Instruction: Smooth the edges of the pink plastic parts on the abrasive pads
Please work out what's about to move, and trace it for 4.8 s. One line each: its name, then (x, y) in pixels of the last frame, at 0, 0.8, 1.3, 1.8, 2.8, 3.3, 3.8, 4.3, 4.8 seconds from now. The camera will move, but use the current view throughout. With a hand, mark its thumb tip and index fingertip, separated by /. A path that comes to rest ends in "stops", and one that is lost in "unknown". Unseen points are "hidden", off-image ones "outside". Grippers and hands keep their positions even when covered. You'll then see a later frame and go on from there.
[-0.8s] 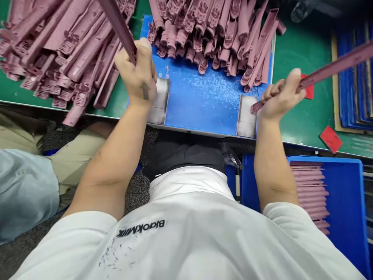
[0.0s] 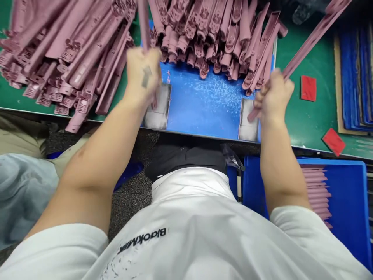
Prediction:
long pink plastic shell: (144, 30) (22, 58) (41, 101) (54, 132) (129, 93) (122, 73) outside (37, 104) (186, 10)
long pink plastic shell: (302, 53) (346, 97) (346, 103) (341, 151) (293, 120) (325, 94) (356, 35) (336, 142) (216, 17)
left hand: (153, 47)/(146, 57) (145, 53)/(140, 93) unknown
right hand: (283, 62)/(273, 84) (296, 78)/(276, 107) (274, 106)/(262, 126) (275, 120)/(257, 129) (274, 95)/(256, 106) (278, 80)/(257, 97) (286, 62)/(262, 84) (296, 69)/(276, 72) outside

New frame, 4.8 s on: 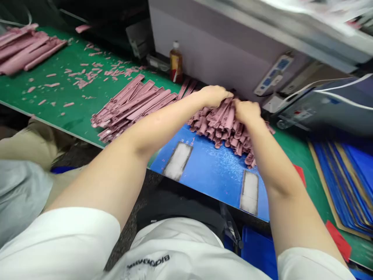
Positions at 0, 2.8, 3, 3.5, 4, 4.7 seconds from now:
long pink plastic shell: hidden (30, 113) (78, 95) (197, 134) (206, 143) (201, 143)
long pink plastic shell: hidden (179, 86) (210, 95) (289, 177) (312, 198) hidden
left hand: (219, 101)/(229, 102) (93, 157)/(107, 151) (121, 145)/(134, 144) (198, 152)/(178, 161) (211, 158)/(189, 171) (208, 157)/(185, 169)
right hand: (242, 108)/(238, 104) (176, 86)/(178, 93) (199, 110)/(202, 113) (268, 180)/(256, 188) (263, 184)/(255, 197) unknown

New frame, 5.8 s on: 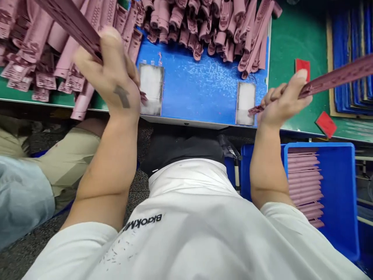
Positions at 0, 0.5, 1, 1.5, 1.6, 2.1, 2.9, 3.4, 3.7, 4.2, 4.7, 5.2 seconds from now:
long pink plastic shell: (82, 31) (82, 30) (80, 25) (137, 114) (135, 129) (20, 31) (98, 10) (82, 18) (89, 20) (131, 7) (124, 10) (105, 0)
long pink plastic shell: (323, 82) (316, 92) (308, 96) (260, 114) (261, 122) (323, 76) (314, 58) (315, 66) (325, 55) (302, 37) (294, 42) (319, 35)
left hand: (107, 30)/(108, 64) (141, 42)/(146, 79) (114, 17)/(123, 80) (143, 114)/(140, 103) (135, 111)/(134, 95) (106, 45)/(115, 74) (112, 31)/(124, 69) (123, 27)/(130, 82) (121, 40)/(123, 81) (152, 33)/(140, 49) (154, 29)/(137, 48) outside/(130, 49)
right hand: (310, 72)/(283, 98) (308, 74)/(289, 101) (300, 73)/(289, 99) (256, 127)/(263, 111) (264, 125)/(265, 107) (295, 66)/(289, 83) (299, 66)/(272, 92) (296, 66)/(268, 94) (306, 73)/(271, 96) (281, 49)/(265, 80) (261, 59)/(262, 80) (286, 45)/(273, 75)

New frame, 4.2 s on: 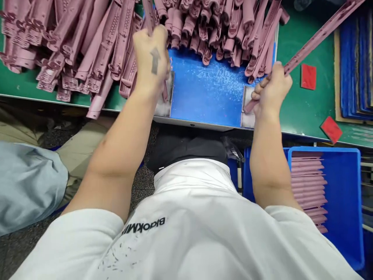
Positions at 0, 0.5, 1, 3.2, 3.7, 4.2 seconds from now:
long pink plastic shell: (150, 22) (143, 23) (128, 17) (72, 40) outside (41, 25)
long pink plastic shell: (306, 49) (298, 53) (321, 48) (354, 72) (303, 65) (345, 107)
left hand: (166, 43)/(155, 57) (167, 39)/(151, 57) (146, 15)/(146, 57) (163, 49)/(152, 85) (162, 47)/(148, 80) (156, 70)/(146, 96)
right hand: (285, 59)/(270, 87) (267, 67)/(267, 87) (291, 55)/(277, 83) (285, 81)/(268, 104) (275, 83)/(262, 106) (281, 101)/(266, 115)

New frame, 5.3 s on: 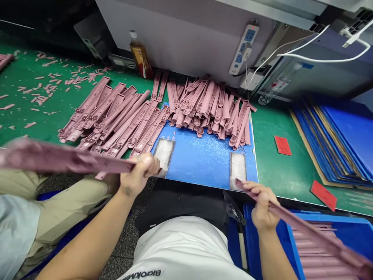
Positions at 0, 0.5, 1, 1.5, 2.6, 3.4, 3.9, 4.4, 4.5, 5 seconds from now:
long pink plastic shell: (85, 163) (215, 57) (194, 87) hidden hidden hidden hidden hidden hidden hidden
long pink plastic shell: (306, 229) (216, 93) (208, 103) hidden hidden hidden hidden hidden hidden hidden
long pink plastic shell: hidden hidden hidden hidden (217, 143) (256, 154) (284, 152) (286, 150) (288, 140) (295, 149)
long pink plastic shell: hidden hidden hidden hidden (129, 142) (118, 112) (116, 113) (142, 104) (139, 106) (132, 109)
left hand: (147, 156)/(146, 172) (211, 59)/(205, 62) (201, 77)/(200, 78) (120, 116)/(136, 108) (144, 140)/(147, 140) (135, 111)/(126, 101) (144, 121)/(139, 135) (156, 114)/(147, 128) stops
right hand: (262, 189)/(252, 189) (217, 78)/(215, 76) (215, 88)/(212, 86) (188, 133)/(185, 120) (191, 148)/(194, 155) (224, 162)/(231, 173) (272, 149)/(264, 165) (269, 141)/(269, 156) (274, 139)/(271, 155) (272, 137)/(270, 155)

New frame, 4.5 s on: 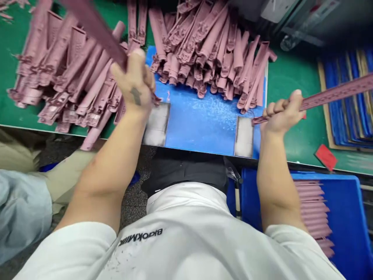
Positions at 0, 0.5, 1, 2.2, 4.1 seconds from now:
long pink plastic shell: (321, 98) (328, 110) (325, 119) (329, 82) (320, 91)
long pink plastic shell: (108, 40) (96, 45) (102, 50) (123, 28) (126, 47)
left hand: (135, 63)/(129, 86) (139, 62)/(131, 86) (146, 58)/(136, 93) (143, 51)/(143, 73) (146, 68)/(141, 96)
right hand: (301, 98)/(289, 119) (300, 95)/(288, 119) (294, 99)/(285, 124) (303, 86)/(278, 110) (292, 103)/(271, 122)

